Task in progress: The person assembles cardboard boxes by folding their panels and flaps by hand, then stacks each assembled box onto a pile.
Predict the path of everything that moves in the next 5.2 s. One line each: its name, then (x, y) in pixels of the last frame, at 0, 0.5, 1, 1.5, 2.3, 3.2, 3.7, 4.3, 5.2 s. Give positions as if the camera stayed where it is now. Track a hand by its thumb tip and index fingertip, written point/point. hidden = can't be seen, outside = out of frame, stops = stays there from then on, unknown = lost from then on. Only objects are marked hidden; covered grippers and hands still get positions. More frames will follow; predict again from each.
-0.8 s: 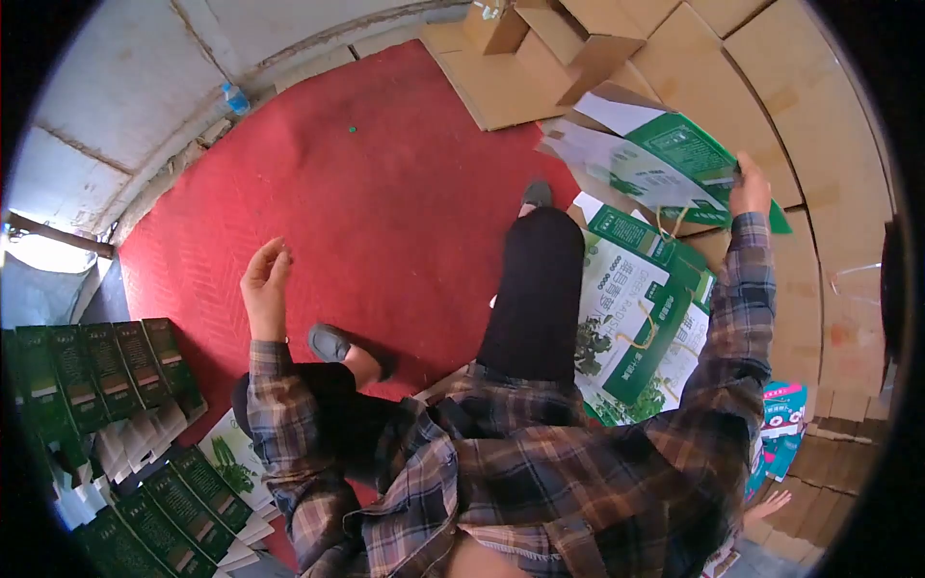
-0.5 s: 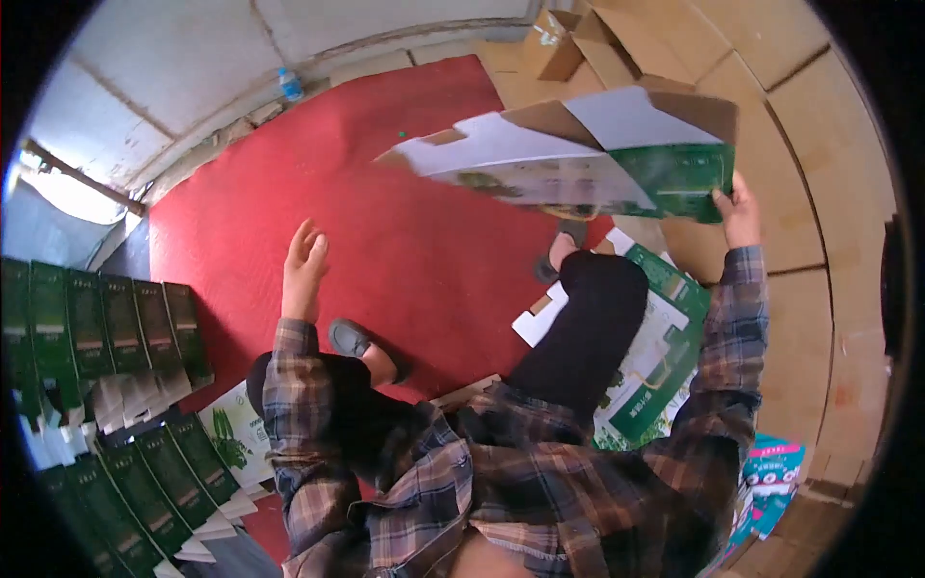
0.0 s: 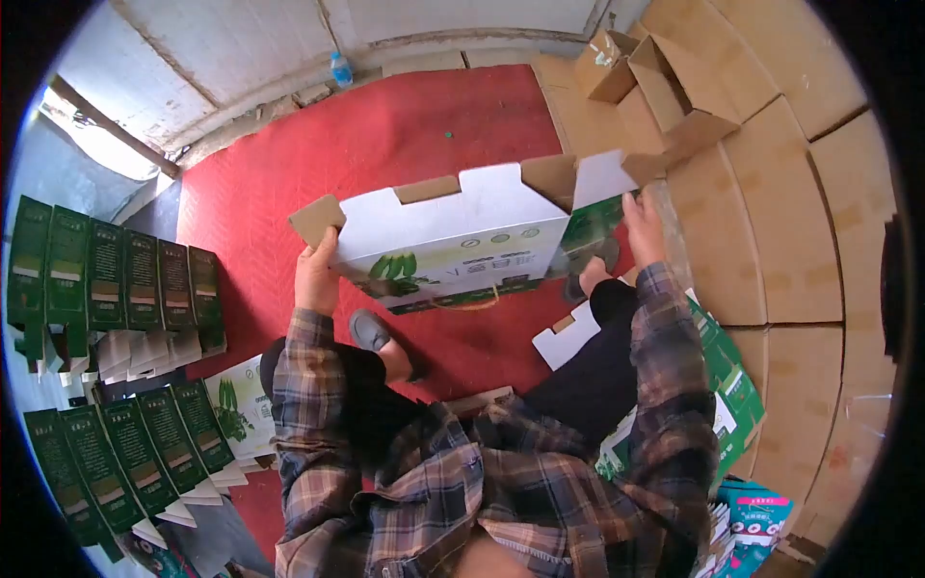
green and white printed cardboard box: (470, 234) (465, 244) (464, 253) (452, 256) (476, 245) (459, 233) (462, 237) stops
left hand: (326, 231)/(336, 221) (346, 255)/(351, 237) (363, 272)/(367, 252) (366, 273)/(371, 253) (369, 270)/(374, 249) (305, 257)/(303, 245) (318, 248)/(312, 212) (391, 238)/(376, 210) (394, 298)/(379, 235)
right hand: (626, 195)/(629, 185) (608, 190)/(615, 182) (549, 202)/(538, 165) (525, 199)/(515, 201) (574, 210)/(616, 184) (573, 238)/(572, 215) (567, 243)/(567, 231) stops

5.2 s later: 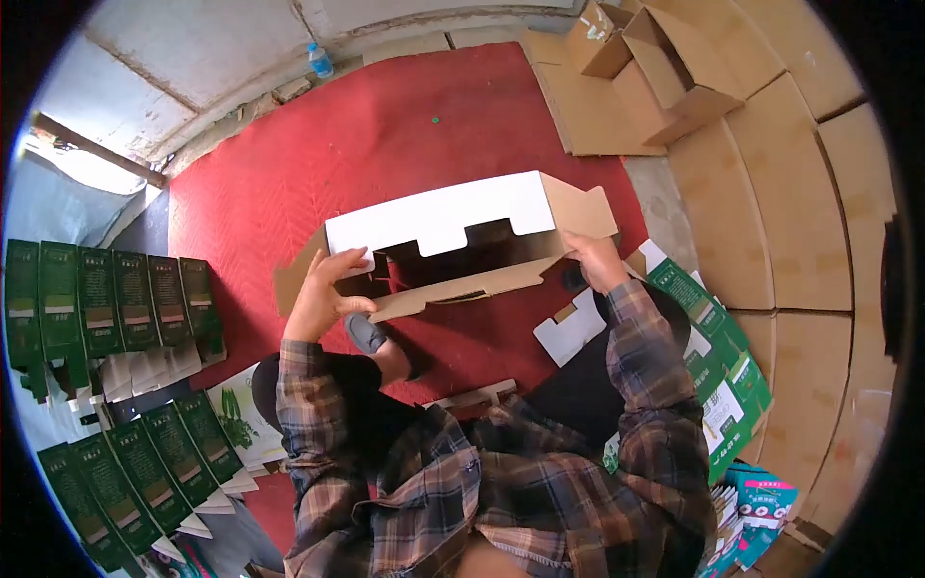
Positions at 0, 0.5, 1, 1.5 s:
green and white printed cardboard box: (448, 246) (437, 257) (427, 255) (434, 247)
left hand: (378, 312)/(359, 244) (387, 332)/(369, 255) (278, 304)/(276, 276) (377, 279)/(357, 251)
right hand: (566, 234)/(565, 218) (530, 254)/(530, 217) (531, 243)/(525, 216) (530, 236)/(525, 212)

